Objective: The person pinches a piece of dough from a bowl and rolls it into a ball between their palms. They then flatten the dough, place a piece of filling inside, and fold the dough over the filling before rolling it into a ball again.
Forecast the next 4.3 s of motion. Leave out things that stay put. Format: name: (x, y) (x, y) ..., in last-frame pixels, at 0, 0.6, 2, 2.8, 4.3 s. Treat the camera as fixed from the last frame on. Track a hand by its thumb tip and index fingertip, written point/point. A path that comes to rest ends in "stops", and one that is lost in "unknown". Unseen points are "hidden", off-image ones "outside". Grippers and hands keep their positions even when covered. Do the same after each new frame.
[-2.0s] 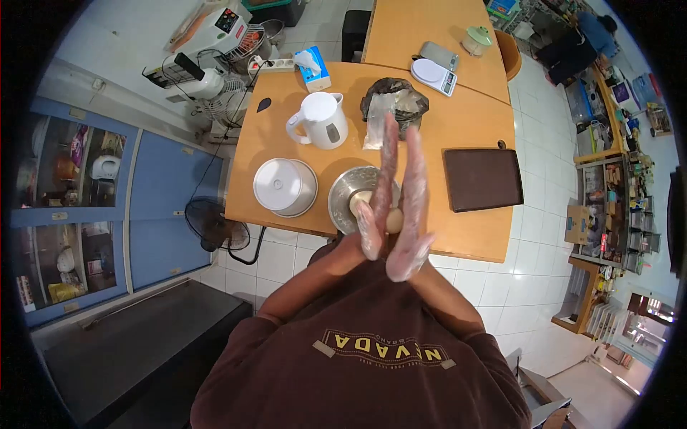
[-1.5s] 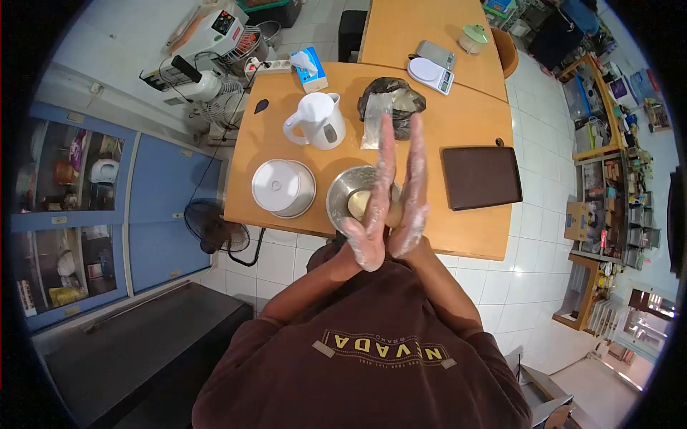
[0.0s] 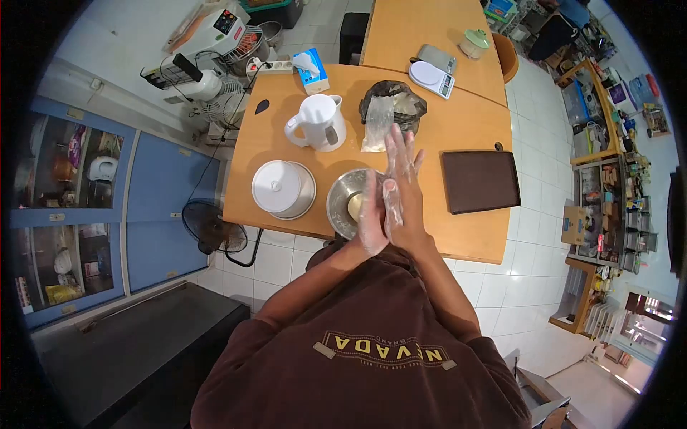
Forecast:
left hand: (357, 165)/(395, 140) (343, 160)/(382, 131) (342, 151)/(392, 115) (364, 193)/(383, 125) (391, 206)/(405, 124)
right hand: (387, 181)/(388, 137) (376, 212)/(376, 165) (400, 181)/(398, 129) (435, 219)/(410, 148) (449, 216)/(432, 136)

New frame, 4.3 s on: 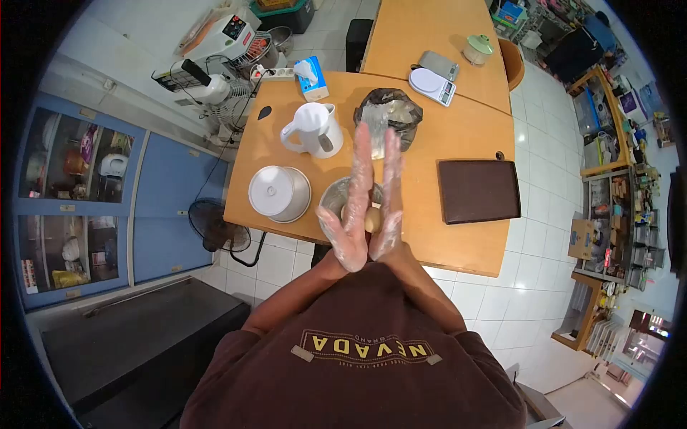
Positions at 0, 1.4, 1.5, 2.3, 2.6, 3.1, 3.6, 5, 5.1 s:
small dough ball: (372, 220) (362, 233) (369, 230) (379, 228) (371, 225) (385, 226) (382, 225) (367, 238) (367, 242)
left hand: (320, 215)/(359, 133) (317, 206)/(352, 152) (322, 215)/(356, 156) (343, 221)/(369, 151) (327, 196)/(358, 138) (339, 206)/(377, 146) (334, 231)/(369, 143) (283, 221)/(336, 136) (309, 226)/(343, 148)
right hand: (397, 227)/(389, 144) (377, 231)/(361, 162) (395, 224)/(375, 154) (410, 203)/(387, 144) (398, 216)/(380, 153) (428, 218)/(402, 139) (406, 231)/(391, 148) (389, 243)/(364, 165) (395, 251)/(360, 168)

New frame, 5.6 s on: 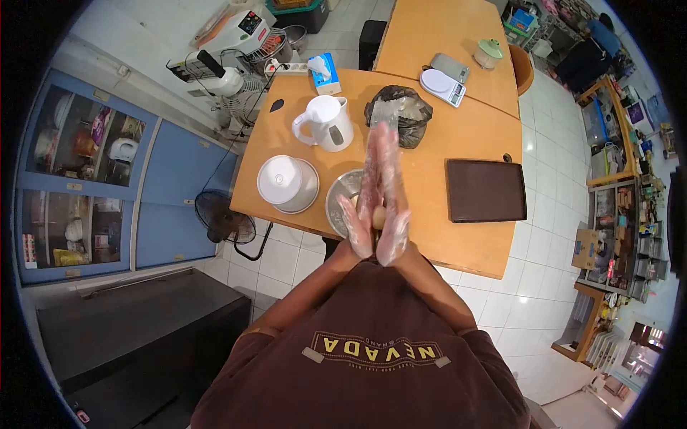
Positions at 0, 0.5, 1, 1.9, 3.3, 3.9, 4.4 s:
small dough ball: (379, 218) (371, 211) (360, 213) (376, 209) (372, 196) (366, 192) (376, 187)
left hand: (335, 204)/(363, 137) (323, 222)/(348, 139) (299, 195)/(337, 128) (313, 192)/(353, 126) (318, 183)/(354, 122) (309, 171)/(352, 118) (322, 175)/(366, 118)
right hand: (409, 216)/(379, 137) (393, 196)/(375, 135) unknown

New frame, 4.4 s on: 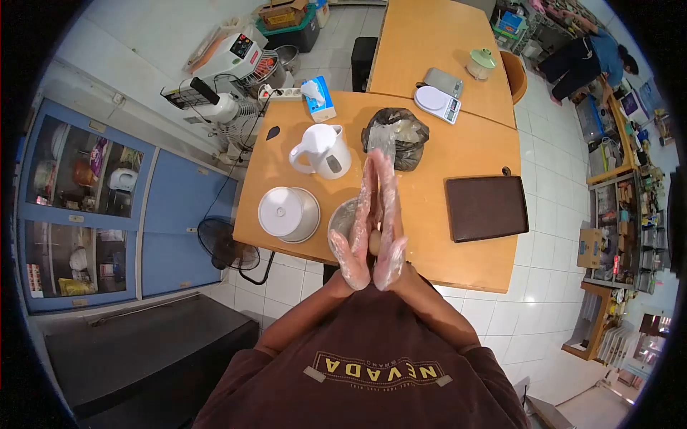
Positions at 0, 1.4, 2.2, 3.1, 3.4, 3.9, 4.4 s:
small dough ball: (375, 242) (347, 255) (350, 262) (356, 253) (356, 254) (356, 242) (351, 239)
left hand: (321, 238)/(362, 163) (299, 251)/(326, 162) (303, 254)/(332, 172) (305, 265)/(343, 176) (321, 223)/(360, 178) (310, 199)/(367, 173) (296, 203)/(349, 168)
right hand: (406, 245)/(384, 162) (368, 269)/(354, 182) (380, 274)/(360, 182) (387, 252)/(374, 170) (380, 260)/(364, 178) (388, 222)/(380, 161) (373, 241)/(341, 182)

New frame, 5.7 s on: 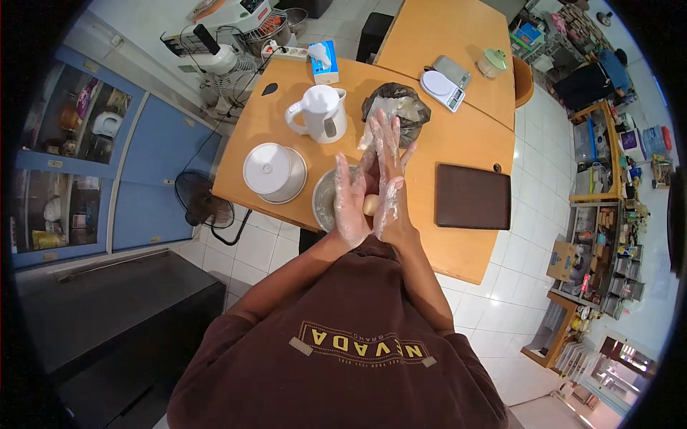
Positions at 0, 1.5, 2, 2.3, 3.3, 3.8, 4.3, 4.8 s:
small dough ball: (371, 205) (369, 206) (370, 208) (379, 207) (376, 216) (389, 218) (366, 209) (368, 197)
left hand: (335, 153)/(385, 133) (296, 167)/(362, 107) (304, 175)/(364, 106) (323, 188)/(377, 119) (322, 182)/(383, 131) (327, 197)/(397, 138) (325, 146)/(395, 134) (326, 138)/(392, 127)
right hand: (395, 178)/(374, 119) (405, 208)/(382, 130) (401, 217)/(388, 132) (414, 203)/(400, 123) (434, 228)/(409, 129) (459, 216)/(440, 120) (392, 200)/(410, 117) (371, 214)/(376, 181)

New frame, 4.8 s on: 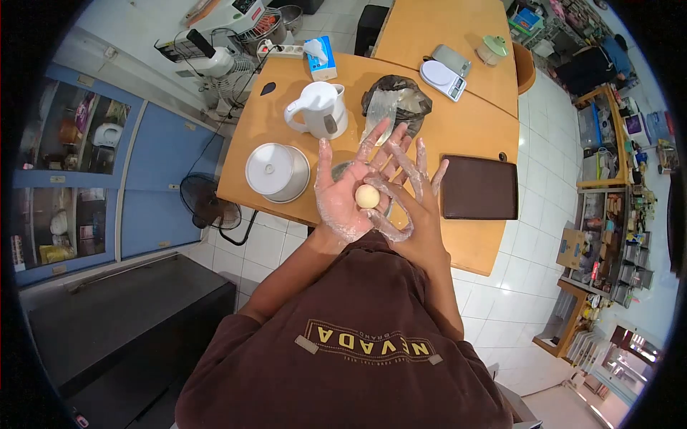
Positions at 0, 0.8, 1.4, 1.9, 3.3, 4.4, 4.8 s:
small dough ball: (367, 196) (393, 176) (388, 183) (386, 183) (390, 182) (380, 185) (382, 184)
left hand: (321, 139)/(389, 123) (386, 187)/(384, 153) (381, 193)/(378, 159) (380, 196)/(378, 170) (376, 188)/(384, 168) (375, 190)/(377, 163) (377, 198)/(376, 175)
right hand: (371, 213)/(375, 179) (395, 193)/(405, 162) (386, 196)/(396, 171) (389, 190)/(396, 174) (398, 181)/(390, 174) (389, 185)/(388, 185) (385, 189)/(384, 187)

